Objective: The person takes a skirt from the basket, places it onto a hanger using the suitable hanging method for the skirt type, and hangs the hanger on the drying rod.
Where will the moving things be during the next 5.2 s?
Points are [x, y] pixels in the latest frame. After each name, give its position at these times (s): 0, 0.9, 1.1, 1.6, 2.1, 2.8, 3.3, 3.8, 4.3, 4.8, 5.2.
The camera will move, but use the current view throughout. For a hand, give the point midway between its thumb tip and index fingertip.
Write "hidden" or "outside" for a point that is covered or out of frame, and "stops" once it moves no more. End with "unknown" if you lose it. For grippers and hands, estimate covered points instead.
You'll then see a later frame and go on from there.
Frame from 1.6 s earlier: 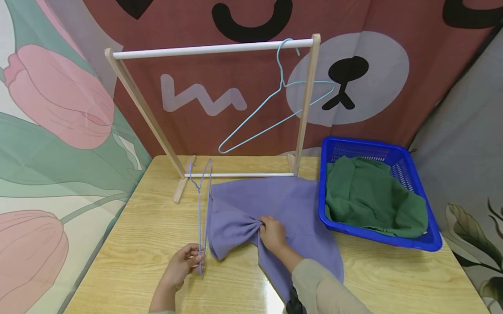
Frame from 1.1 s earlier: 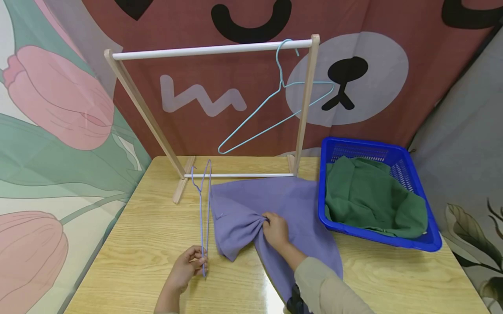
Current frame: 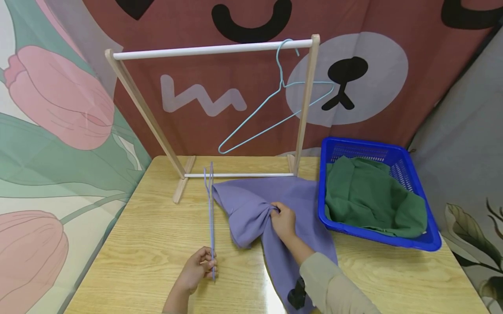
lavender wire hanger: [211, 216] [219, 219] [219, 219] [219, 221] [218, 222] [220, 223] [220, 223] [223, 224] [224, 226] [230, 227] [233, 227]
left hand: [217, 260] [227, 264] [227, 264] [226, 265] [226, 266] [227, 267] [228, 267] [232, 269] [235, 272] [238, 273] [240, 273]
right hand: [275, 208] [263, 217] [260, 218] [250, 230] [252, 232] [263, 220] [271, 211] [274, 205] [264, 216] [255, 222] [251, 223]

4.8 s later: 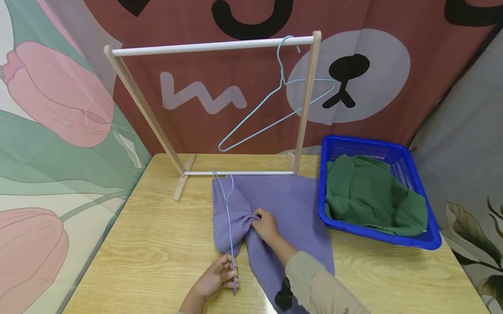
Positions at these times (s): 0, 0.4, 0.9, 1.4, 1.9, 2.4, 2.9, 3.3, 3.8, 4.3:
purple skirt: [274, 225] [274, 227] [271, 230] [271, 230] [271, 230] [270, 229] [270, 229] [268, 230] stops
lavender wire hanger: [229, 225] [233, 225] [236, 226] [239, 226] [238, 227] [237, 227] [240, 226] [240, 227] [243, 226] [248, 223]
left hand: [238, 271] [240, 271] [241, 272] [241, 275] [231, 265] [217, 246] [217, 234] [211, 226] [209, 222] [210, 217]
right hand: [255, 220] [251, 221] [253, 207] [256, 195] [257, 195] [256, 192] [254, 192] [254, 192] [256, 192] [259, 191]

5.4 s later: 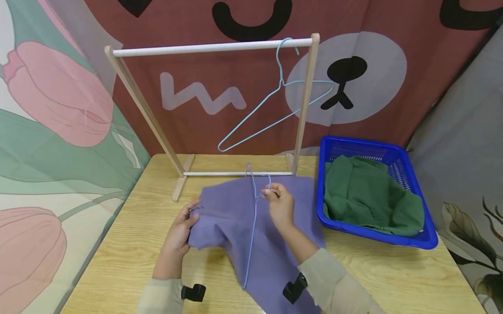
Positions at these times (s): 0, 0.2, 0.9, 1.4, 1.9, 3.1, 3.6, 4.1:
left hand: [202, 208] [197, 210] [188, 222] [184, 232] [185, 237] [251, 237] stops

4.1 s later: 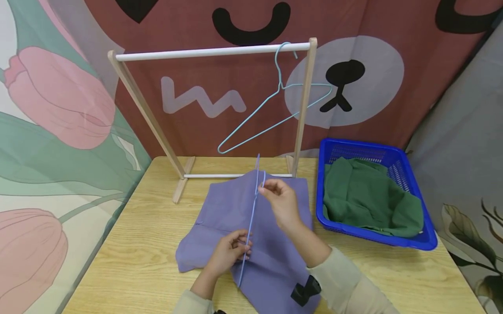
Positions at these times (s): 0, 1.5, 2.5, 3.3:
purple skirt: [253, 235] [245, 241] [222, 230] [204, 209]
lavender wire hanger: [252, 215] [210, 206] [192, 178] [174, 150]
left hand: [252, 242] [216, 228] [196, 194] [181, 169]
right hand: [263, 188] [354, 199] [400, 208] [409, 206]

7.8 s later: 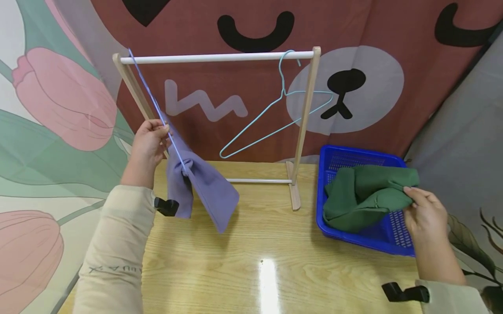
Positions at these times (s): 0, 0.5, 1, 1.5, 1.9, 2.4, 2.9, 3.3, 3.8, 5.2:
purple skirt: [197, 182] [197, 184] [195, 185] [197, 184] [199, 184] [200, 180] [200, 174] stops
lavender wire hanger: [163, 120] [162, 122] [164, 123] [166, 122] [167, 123] [169, 121] [168, 113] stops
green skirt: [366, 195] [368, 195] [367, 192] [365, 190] [364, 190] [358, 185] [352, 181] [346, 172] [335, 163] [319, 144]
left hand: [168, 124] [168, 128] [170, 130] [173, 135] [174, 139] [179, 144] [195, 156] [206, 160] [214, 164] [229, 174]
right hand: [412, 190] [409, 183] [404, 177] [405, 171] [405, 166] [401, 157] [392, 147] [388, 137] [380, 125] [365, 94]

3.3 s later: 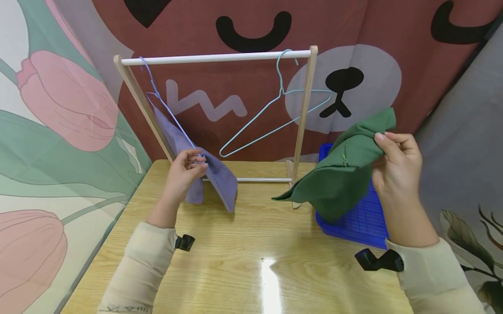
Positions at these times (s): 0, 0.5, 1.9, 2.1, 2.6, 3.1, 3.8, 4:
green skirt: [343, 169] [332, 160] [316, 142] [313, 147] [311, 163] [307, 172] [299, 189] [296, 192]
left hand: [205, 159] [214, 163] [229, 173] [235, 177] [256, 194] [261, 199] [262, 217] [266, 216]
right hand: [383, 134] [375, 122] [360, 92] [355, 100] [346, 119] [337, 133] [323, 157] [317, 163]

